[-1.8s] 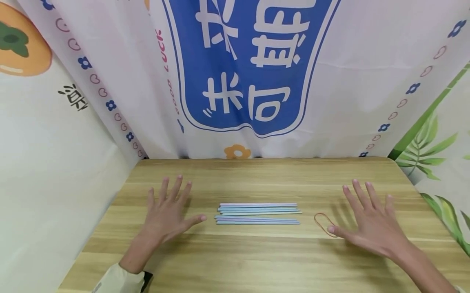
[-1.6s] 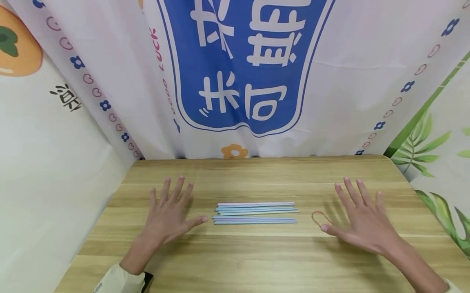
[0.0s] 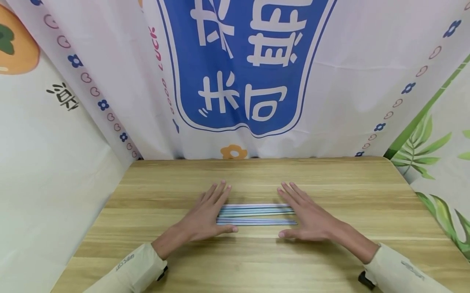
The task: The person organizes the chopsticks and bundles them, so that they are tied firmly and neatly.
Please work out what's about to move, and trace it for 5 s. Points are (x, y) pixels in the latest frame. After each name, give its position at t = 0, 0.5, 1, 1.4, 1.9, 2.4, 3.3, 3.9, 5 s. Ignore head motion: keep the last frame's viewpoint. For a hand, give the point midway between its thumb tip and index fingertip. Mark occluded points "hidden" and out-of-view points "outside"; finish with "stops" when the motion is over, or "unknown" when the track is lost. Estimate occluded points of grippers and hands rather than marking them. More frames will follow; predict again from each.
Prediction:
left hand: (228, 205) (229, 206) (228, 207) (227, 209) (228, 212) (230, 213) (231, 213) (232, 214) (232, 217)
right hand: (272, 211) (269, 209) (270, 211) (273, 211) (274, 212) (274, 213) (275, 216) (276, 220) (273, 216)

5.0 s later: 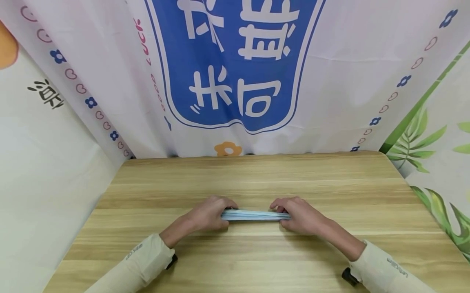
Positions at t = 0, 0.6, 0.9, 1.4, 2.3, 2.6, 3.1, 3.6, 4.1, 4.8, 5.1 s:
bunch of pastel chopsticks: (256, 216) (256, 213) (255, 207) (256, 203) (259, 201) (259, 201) (261, 198) (262, 198) (259, 191) (264, 192) (263, 190)
left hand: (227, 216) (229, 216) (227, 207) (226, 205) (232, 202) (233, 201) (239, 200) (238, 200) (231, 194) (239, 195) (237, 193)
right hand: (268, 214) (269, 217) (268, 214) (268, 207) (265, 203) (267, 204) (268, 200) (268, 200) (276, 185) (280, 175) (283, 174)

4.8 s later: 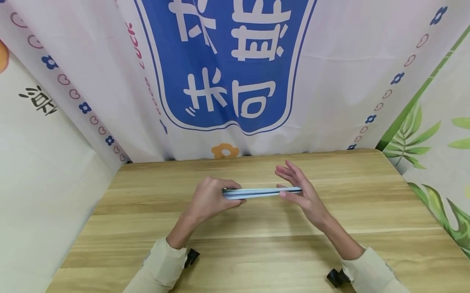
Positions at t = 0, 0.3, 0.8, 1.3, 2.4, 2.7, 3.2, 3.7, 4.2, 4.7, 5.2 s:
right hand: (276, 176) (280, 174) (280, 178) (275, 185) (279, 183) (275, 184) (284, 185) (301, 198) (305, 208) (305, 209) (306, 205)

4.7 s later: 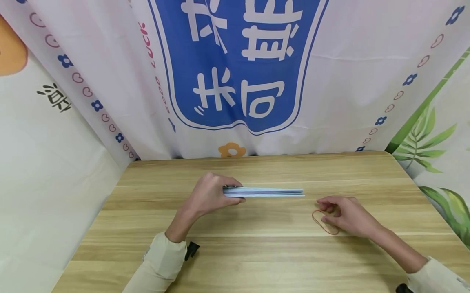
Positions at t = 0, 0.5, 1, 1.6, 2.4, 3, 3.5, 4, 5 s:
bunch of pastel chopsticks: (264, 192) (264, 194) (266, 195) (266, 192) (258, 177) (258, 178) (259, 182) (263, 179) (262, 192)
red rubber band: (325, 222) (323, 220) (314, 199) (302, 192) (289, 183) (286, 188) (288, 194) (287, 180) (297, 197)
left hand: (236, 196) (237, 197) (239, 198) (239, 197) (232, 185) (232, 185) (234, 190) (236, 186) (236, 195)
right hand: (312, 210) (313, 206) (305, 186) (293, 185) (285, 191) (277, 206) (277, 197) (278, 195) (290, 185)

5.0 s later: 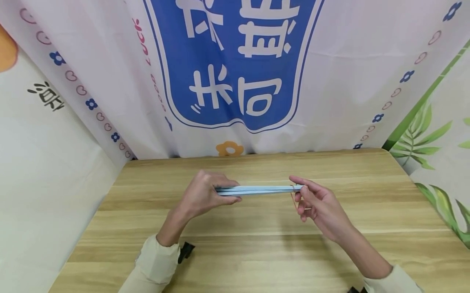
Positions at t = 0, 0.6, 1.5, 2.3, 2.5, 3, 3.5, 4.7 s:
bunch of pastel chopsticks: (260, 190) (262, 193) (261, 191) (256, 180) (253, 176) (250, 172) (254, 174) (258, 188)
red rubber band: (295, 195) (293, 197) (290, 192) (286, 183) (282, 182) (277, 178) (282, 173) (292, 187)
left hand: (233, 194) (233, 196) (233, 194) (230, 186) (228, 184) (225, 181) (227, 181) (229, 191)
right hand: (288, 183) (278, 194) (280, 194) (279, 194) (275, 201) (276, 185) (280, 182) (282, 180)

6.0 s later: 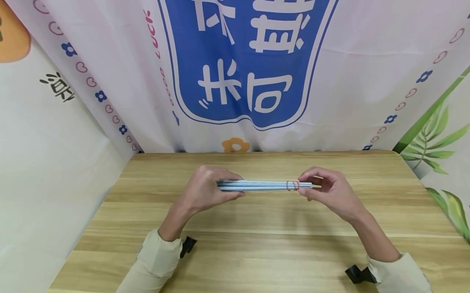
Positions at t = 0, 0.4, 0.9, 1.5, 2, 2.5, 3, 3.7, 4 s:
red rubber band: (292, 186) (292, 185) (293, 186) (294, 189) (288, 194) (285, 192) (285, 191) (278, 191) (278, 190)
left hand: (236, 188) (236, 189) (237, 190) (240, 192) stops
right hand: (293, 187) (293, 188) (293, 188) (293, 190) (277, 195) (280, 191) (279, 191) (270, 191) (275, 191)

